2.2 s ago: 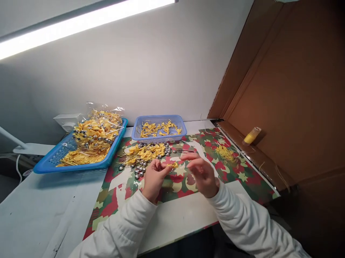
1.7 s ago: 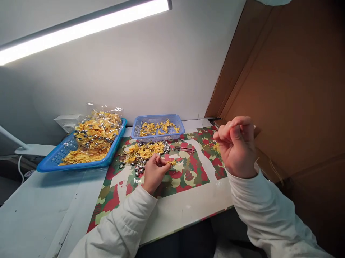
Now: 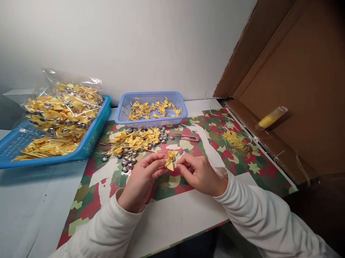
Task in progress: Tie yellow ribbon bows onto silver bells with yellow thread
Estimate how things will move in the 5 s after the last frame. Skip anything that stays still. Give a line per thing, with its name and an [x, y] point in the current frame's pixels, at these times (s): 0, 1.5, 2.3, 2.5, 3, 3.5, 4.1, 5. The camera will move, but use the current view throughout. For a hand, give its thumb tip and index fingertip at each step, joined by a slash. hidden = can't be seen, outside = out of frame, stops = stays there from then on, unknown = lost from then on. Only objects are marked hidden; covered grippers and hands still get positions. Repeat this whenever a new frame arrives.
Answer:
left hand: [168, 160]/[164, 157] [172, 165]/[170, 162] [166, 165]/[168, 163] stops

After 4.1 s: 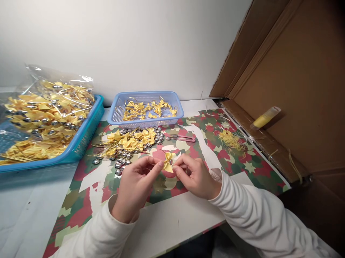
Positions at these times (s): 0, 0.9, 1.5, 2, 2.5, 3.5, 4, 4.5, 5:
left hand: [166, 162]/[163, 169] [166, 164]/[162, 167] [166, 163]/[162, 172] [165, 166]/[164, 172] [167, 164]/[164, 175] [166, 163]/[165, 173] [164, 164]/[160, 176] [165, 162]/[160, 174] [169, 161]/[166, 169]

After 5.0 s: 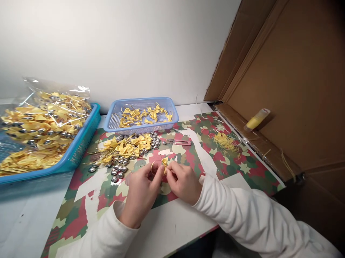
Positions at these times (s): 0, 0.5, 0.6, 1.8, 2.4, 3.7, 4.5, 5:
yellow ribbon bow with silver bell: [164, 166] [165, 163] [165, 163] [163, 169] [167, 166] [165, 170] [152, 184] [152, 184]
needle with yellow thread: hidden hidden hidden [168, 163] [170, 157] [217, 142] [159, 143] [162, 156]
left hand: [165, 166]/[163, 174] [164, 167]/[164, 170] [164, 167]/[164, 169] [164, 170]/[163, 172] [161, 170]/[161, 173] [160, 168]/[159, 175] [143, 135]/[146, 145] [170, 161]/[172, 172]
right hand: [168, 169]/[168, 176] [168, 168]/[166, 172] [167, 169]/[166, 173] [167, 166]/[164, 169] [176, 153]/[175, 155] [248, 126]/[249, 125] [165, 141]/[165, 144] [160, 152]/[160, 152]

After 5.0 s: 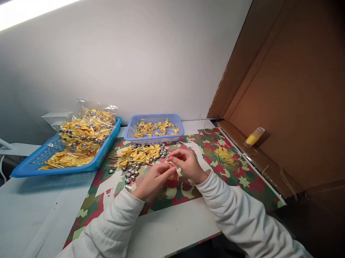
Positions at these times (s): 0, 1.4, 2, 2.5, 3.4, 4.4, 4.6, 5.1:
yellow ribbon bow with silver bell: [171, 176] [171, 176] [171, 176] [171, 176] [171, 176] [171, 176] [171, 176] [172, 184]
needle with yellow thread: [169, 163] [166, 164] [167, 163] [167, 163] [167, 165] [169, 164] [169, 164] [182, 152]
left hand: [176, 167]/[177, 178] [165, 166]/[165, 181] [166, 169]/[158, 179] [167, 164]/[163, 175] [165, 170]/[154, 175] [171, 165]/[171, 172] [171, 167]/[170, 173] [170, 190]/[166, 192]
right hand: [168, 158]/[168, 159] [168, 166]/[161, 162] [168, 169]/[161, 165] [170, 164]/[164, 164] [167, 168]/[166, 163] [166, 171]/[169, 172] [167, 171]/[170, 173] [180, 159]/[182, 162]

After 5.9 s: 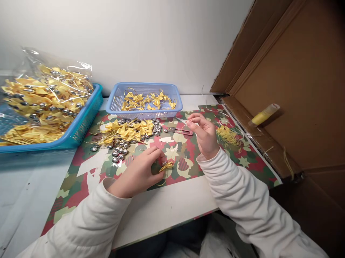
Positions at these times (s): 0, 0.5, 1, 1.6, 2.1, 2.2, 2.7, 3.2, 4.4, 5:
needle with yellow thread: [182, 121] [177, 132] [180, 131] [185, 122] [186, 122] [185, 121] [191, 131] [194, 128] [169, 164] hidden
left hand: [163, 170]/[161, 166] [174, 162]/[177, 162] [165, 164]/[166, 169] [165, 163]/[167, 167] [164, 170]/[169, 163] [164, 168]/[168, 162] [170, 165]/[171, 161] [170, 165]/[168, 169] [169, 167]/[164, 169] [165, 167]/[167, 165]
right hand: [187, 121]/[189, 127] [180, 136]/[181, 138] [182, 127]/[184, 130] [189, 120]/[190, 123] [189, 120]/[190, 121] [188, 121]/[189, 122] [201, 122]/[196, 126] [204, 115]/[195, 122] [171, 164]/[172, 167] [175, 160]/[174, 164]

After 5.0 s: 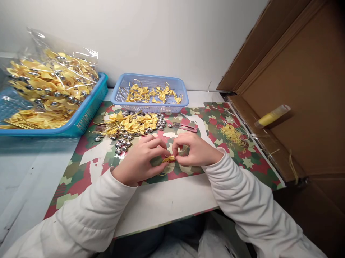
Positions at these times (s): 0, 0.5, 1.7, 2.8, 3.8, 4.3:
yellow ribbon bow with silver bell: [170, 159] [172, 158] [172, 157] [166, 152] [166, 147] [167, 146]
left hand: [168, 161]/[170, 160] [170, 158]/[170, 162] [169, 157]/[170, 161] [168, 150]/[167, 152] [166, 152]/[163, 157] [164, 149]/[161, 157]
right hand: [178, 155]/[178, 159] [178, 155]/[179, 157] [179, 150]/[179, 155] [167, 153]/[172, 152] [171, 145]/[174, 153] [172, 145]/[176, 153]

